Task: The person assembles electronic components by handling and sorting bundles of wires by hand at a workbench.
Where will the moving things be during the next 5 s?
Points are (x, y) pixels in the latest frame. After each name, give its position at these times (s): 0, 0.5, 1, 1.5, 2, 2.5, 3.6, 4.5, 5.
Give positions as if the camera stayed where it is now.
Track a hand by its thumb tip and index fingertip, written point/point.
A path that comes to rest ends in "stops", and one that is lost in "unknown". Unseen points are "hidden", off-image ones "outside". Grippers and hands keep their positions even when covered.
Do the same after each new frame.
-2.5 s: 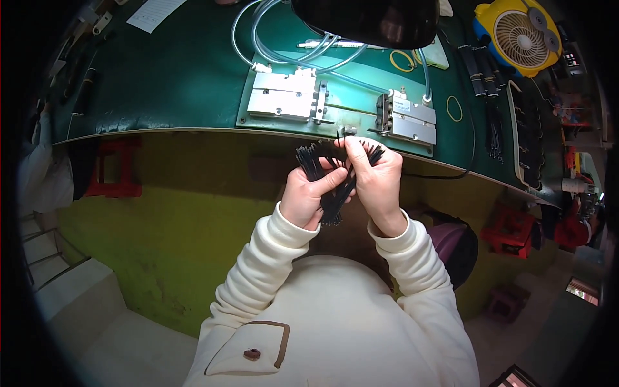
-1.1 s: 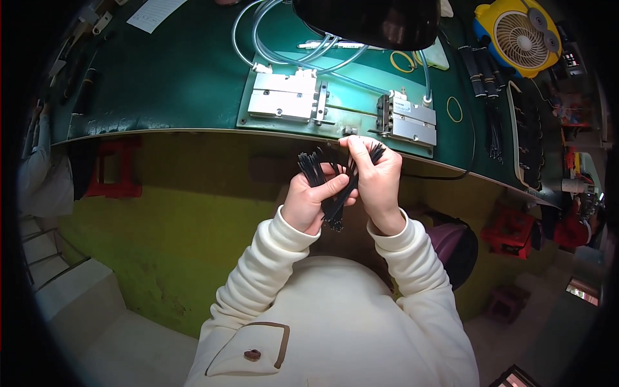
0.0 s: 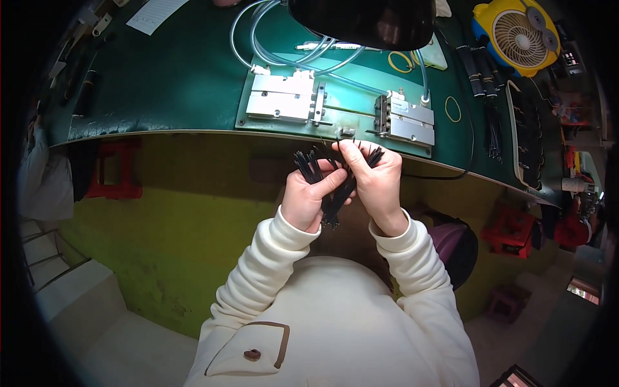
bundle of black wires: (326, 186) (328, 185) (329, 182) (332, 184) (332, 182) (342, 172) (341, 181) (323, 185) (323, 184)
left hand: (342, 172)/(345, 170) (343, 170)/(344, 168) (344, 168)/(346, 164) (347, 168)/(349, 164) (355, 172)/(356, 168) (363, 161)/(363, 157) (359, 167)/(362, 168) (341, 175)/(339, 166) (343, 172)/(343, 163)
right hand: (346, 142)/(338, 152) (351, 138)/(342, 149) (352, 136)/(343, 147) (357, 137)/(348, 151) (365, 141)/(355, 149) (365, 133)/(357, 144) (369, 139)/(363, 153) (351, 138)/(342, 149) (350, 141)/(342, 151)

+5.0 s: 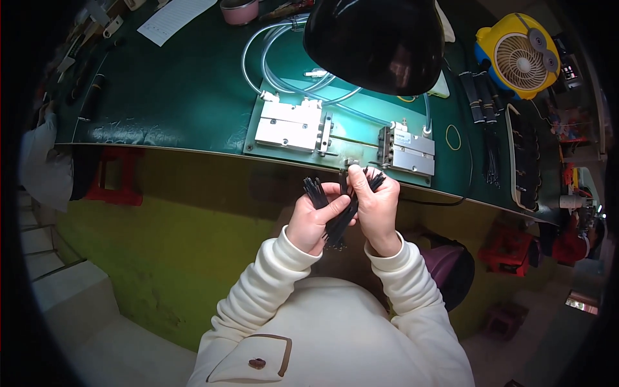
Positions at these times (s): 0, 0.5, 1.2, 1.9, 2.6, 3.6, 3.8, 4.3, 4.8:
bundle of black wires: (327, 211) (326, 213) (326, 212) (327, 216) (339, 219) (319, 264) (330, 258) (340, 265) (342, 274)
bundle of black wires: hidden hidden hidden hidden (363, 220) (497, 174) (506, 187) stops
left hand: (346, 199)/(346, 191) (345, 201)/(346, 195) (347, 201)/(346, 193) (347, 201)/(347, 197) (361, 206)/(364, 203) (332, 251)/(341, 257) (351, 251)/(354, 255) (352, 254)/(355, 249) (349, 266)/(353, 261)
right hand: (354, 170)/(346, 180) (354, 171)/(344, 177) (356, 168)/(347, 178) (354, 174)/(344, 182) (376, 178)/(365, 181) (490, 141)/(497, 140) (370, 265)/(359, 251) (345, 264)/(330, 263) (348, 255)/(336, 250)

